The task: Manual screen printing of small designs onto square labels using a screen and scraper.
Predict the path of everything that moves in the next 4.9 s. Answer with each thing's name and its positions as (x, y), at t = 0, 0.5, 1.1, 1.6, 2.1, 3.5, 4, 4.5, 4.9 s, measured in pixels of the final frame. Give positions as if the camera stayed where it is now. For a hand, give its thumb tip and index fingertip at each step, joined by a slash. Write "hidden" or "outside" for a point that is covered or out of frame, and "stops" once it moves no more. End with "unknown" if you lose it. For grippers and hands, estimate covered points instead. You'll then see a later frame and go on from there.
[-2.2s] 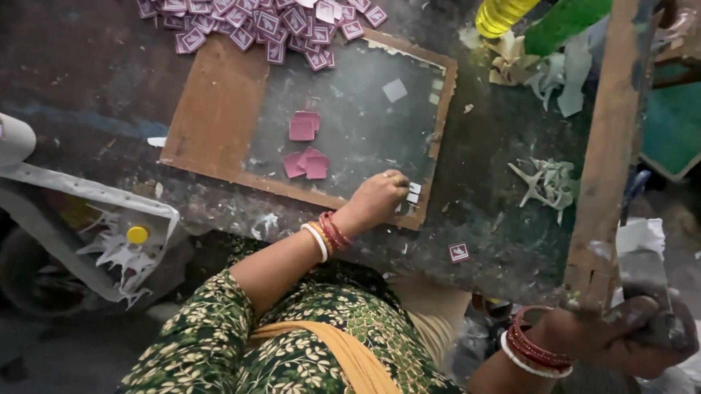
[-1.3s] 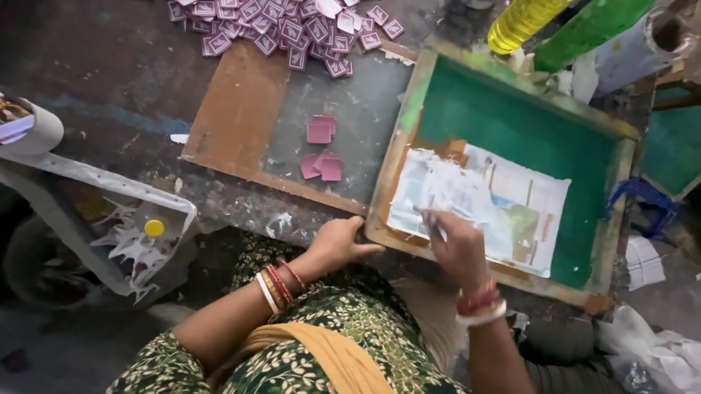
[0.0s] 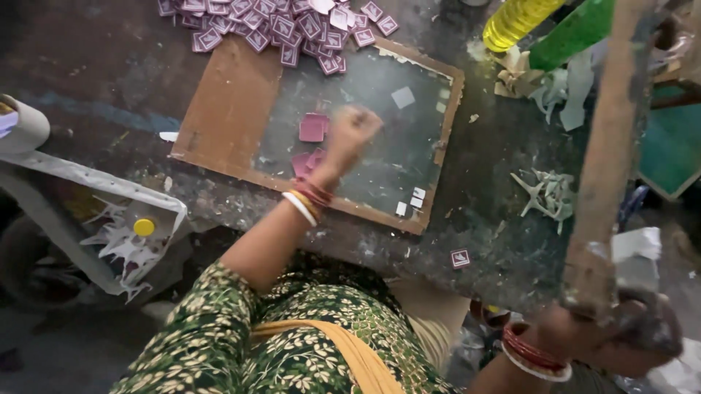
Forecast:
wooden printing screen with green mesh: (613, 153) (625, 155) (613, 158) (498, 159) (493, 160) (607, 147) (599, 153) (589, 143) (490, 163)
small ink scraper: (639, 268) (650, 273) (635, 266) (458, 223) (420, 191) (635, 265) (625, 260) (607, 251) (422, 186)
pink square label: (334, 172) (341, 177) (410, 188) hidden hidden hidden hidden hidden hidden
pink square label: (320, 158) (320, 158) (320, 158) (320, 158) (320, 158) (321, 170) (398, 176) (405, 188) (406, 189)
left hand: (376, 129)/(369, 126) (349, 183)/(347, 177) (406, 207)/(413, 203) (373, 237)/(350, 224) (363, 242)/(345, 225) (328, 175)/(321, 165) (393, 198)/(398, 191) (404, 216)/(403, 213) (370, 237)/(347, 231)
right hand: (636, 304)/(654, 302) (647, 307)/(673, 306) (638, 302)/(650, 298) (453, 225)/(455, 214) (419, 190)/(417, 181) (632, 307)/(661, 312) (631, 301)/(644, 296) (619, 291)/(628, 286) (423, 189)/(421, 177)

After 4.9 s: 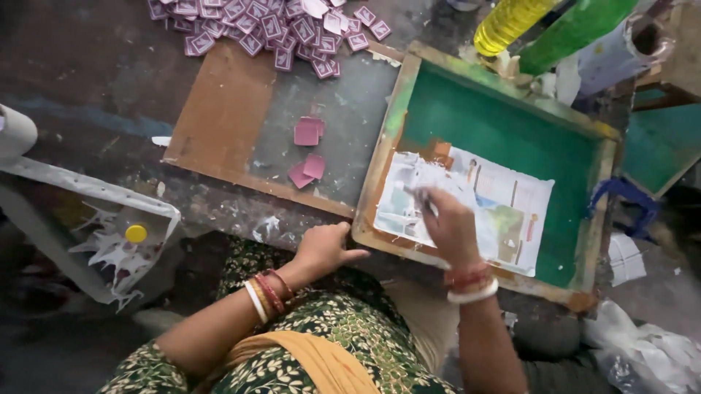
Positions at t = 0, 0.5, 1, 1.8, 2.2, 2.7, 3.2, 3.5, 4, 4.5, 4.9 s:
wooden printing screen with green mesh: (489, 175) (484, 175) (598, 164) (620, 169) (614, 170) (622, 176) (617, 184) (618, 183) (500, 176) (492, 177) (578, 158)
small ink scraper: (421, 198) (397, 231) (622, 281) (649, 286) (640, 279) (645, 274) (645, 288) (645, 286) (428, 228) (397, 230) (577, 283)
pink square label: (313, 166) (313, 166) (313, 166) (313, 166) (313, 166) (311, 175) (406, 199) stops
left hand: (368, 249)/(345, 241) (360, 253)/(343, 239) (400, 189)/(395, 185) (393, 195)/(391, 191) (337, 121)/(330, 111) (326, 186)/(320, 179) (401, 210)/(405, 205) (402, 213)/(406, 210) (381, 251)/(367, 242) (358, 253)/(344, 240) (400, 213)/(401, 210)
right hand: (421, 201)/(419, 189) (403, 255)/(395, 237) (620, 315)/(629, 313) (637, 333)/(679, 343) (630, 324)/(659, 325) (640, 338)/(644, 336) (645, 331)/(663, 333) (648, 328)/(662, 326) (433, 231)/(431, 216) (400, 253)/(393, 232) (550, 289)/(562, 282)

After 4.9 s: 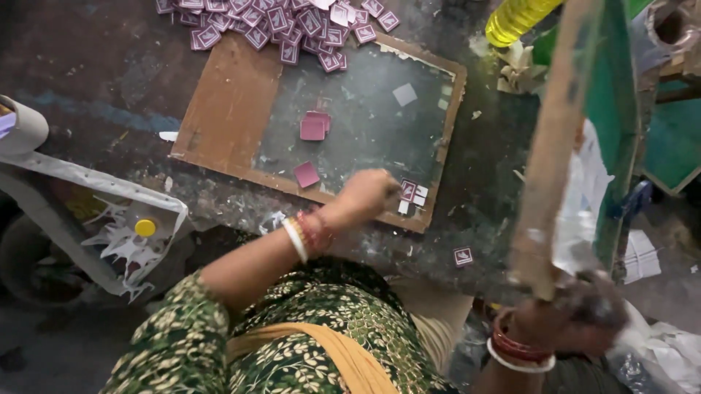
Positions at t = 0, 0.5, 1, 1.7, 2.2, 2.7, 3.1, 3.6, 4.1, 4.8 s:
wooden printing screen with green mesh: (580, 142) (622, 157) (619, 156) (525, 156) (496, 161) (573, 139) (627, 141) (630, 139) (614, 154) (533, 147)
small ink scraper: (580, 268) (654, 270) (646, 260) (473, 257) (401, 194) (567, 261) (654, 271) (653, 262) (637, 263) (494, 255)
pink square label: (307, 174) (307, 174) (386, 178) (404, 187) (404, 187) (404, 187) (381, 127) hidden hidden hidden
pink square label: (312, 128) (312, 128) (312, 128) (312, 128) (312, 128) (312, 128) (312, 128) (324, 168) (401, 174) (402, 185)
left hand: (402, 203)/(403, 200) (325, 113)/(321, 110) (381, 194)/(389, 188) (395, 241)/(392, 239) (361, 237)/(345, 225) (402, 234)/(420, 203) (376, 146)/(382, 116) (329, 189)/(328, 174) (394, 196)/(402, 187) (396, 242)/(400, 239)
right hand: (553, 274)/(565, 268) (639, 321)/(674, 325) (644, 307)/(682, 315) (474, 243)/(479, 235) (406, 202)/(396, 189) (547, 267)/(555, 258) (646, 317)/(665, 312) (628, 306)/(656, 304) (642, 307)/(661, 298) (490, 248)/(500, 237)

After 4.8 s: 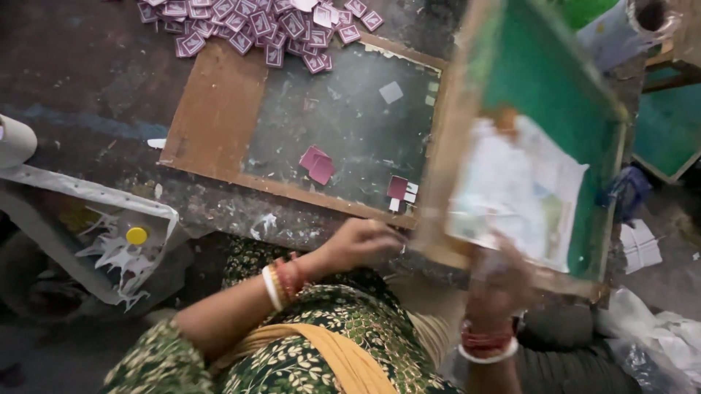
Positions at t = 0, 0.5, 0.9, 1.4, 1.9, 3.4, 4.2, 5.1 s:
wooden printing screen with green mesh: (526, 148) (486, 165) (521, 151) (605, 147) (610, 147) (481, 162) (602, 145) (602, 152)
small ink scraper: (490, 257) (396, 192) (486, 252) (635, 268) (637, 264) (388, 215) (631, 263) (627, 266)
pink square label: (396, 187) (396, 187) (396, 187) (371, 130) hidden hidden hidden hidden
pink square label: (321, 170) (321, 170) (321, 170) (328, 177) (334, 185) hidden (362, 113) (338, 103)
pink square label: hidden hidden hidden hidden hidden (314, 166) hidden (400, 191)
left hand: (393, 246)/(397, 243) (353, 246)/(341, 235) (390, 267)/(382, 245) (370, 154)/(367, 113) (341, 188)/(338, 187) (350, 241)/(338, 231) (358, 145)/(357, 120) (395, 205)/(404, 197)
right hand: (486, 250)/(496, 239) (400, 202)/(391, 187) (454, 258)/(460, 242) (634, 309)/(662, 306) (627, 315)/(666, 313) (393, 230)/(383, 214) (634, 307)/(655, 301) (638, 302)/(652, 293)

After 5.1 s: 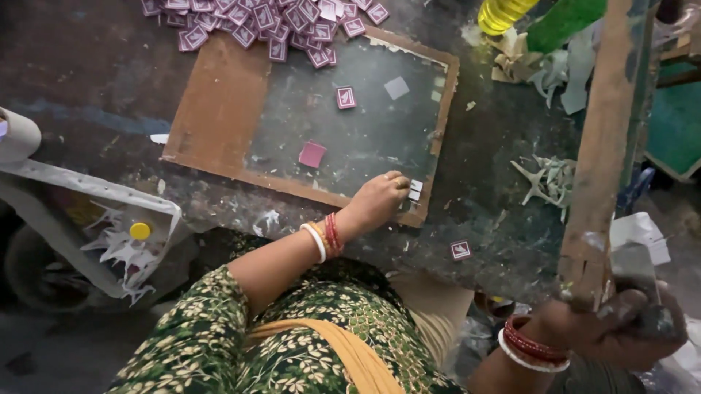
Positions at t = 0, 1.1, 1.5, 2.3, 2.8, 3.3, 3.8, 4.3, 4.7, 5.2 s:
wooden printing screen with green mesh: (608, 148) (489, 159) (546, 144) (619, 138) (609, 132) (590, 126) (485, 162) (492, 154) (574, 128) (595, 134)
small ink scraper: (633, 263) (396, 204) (519, 258) (651, 257) (631, 258) (605, 243) (414, 163) (420, 234) (597, 245) (613, 257)
pink square label: (312, 154) (312, 154) (312, 154) (310, 162) (398, 183) (398, 186) (397, 187) (397, 188) (396, 189) hidden
left hand: (398, 202)/(407, 195) (354, 237)/(343, 225) (403, 301)/(424, 262) (313, 177)/(313, 165) (391, 195)/(401, 189) (396, 219)/(399, 215) (360, 244)/(341, 229) (372, 254)/(355, 238) (385, 196)/(410, 162) (322, 175)/(322, 170)
right hand: (644, 298)/(658, 290) (400, 221)/(391, 202) (504, 260)/(518, 253) (635, 304)/(661, 308) (639, 298)/(649, 296) (605, 285)/(611, 280) (411, 171)/(408, 162) (422, 244)/(422, 229) (604, 291)/(618, 284) (617, 305)/(637, 294)

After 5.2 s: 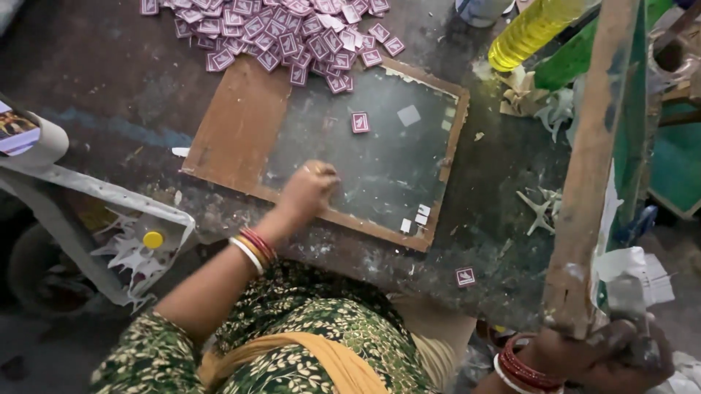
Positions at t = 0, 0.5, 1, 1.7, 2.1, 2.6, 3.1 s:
wooden printing screen with green mesh: (608, 164) (611, 167) (526, 166) (490, 180) (492, 181) (553, 170) (555, 165)
small ink scraper: (622, 285) (631, 285) (460, 240) (424, 208) (408, 217) (532, 276) (539, 288)
pink square label: (326, 177) (411, 206) hidden hidden hidden (412, 205) hidden
left hand: (336, 186)/(336, 181) (405, 220)/(414, 214) (397, 249)/(395, 245) (369, 252)/(356, 232) (369, 257)/(352, 234) (401, 222)/(419, 181) (373, 145)/(360, 109)
right hand: (626, 332)/(646, 323) (644, 326)/(659, 323) (467, 245)/(472, 234) (423, 216)/(422, 204) (412, 229)/(402, 217) (515, 277)/(530, 268) (535, 282)/(547, 274)

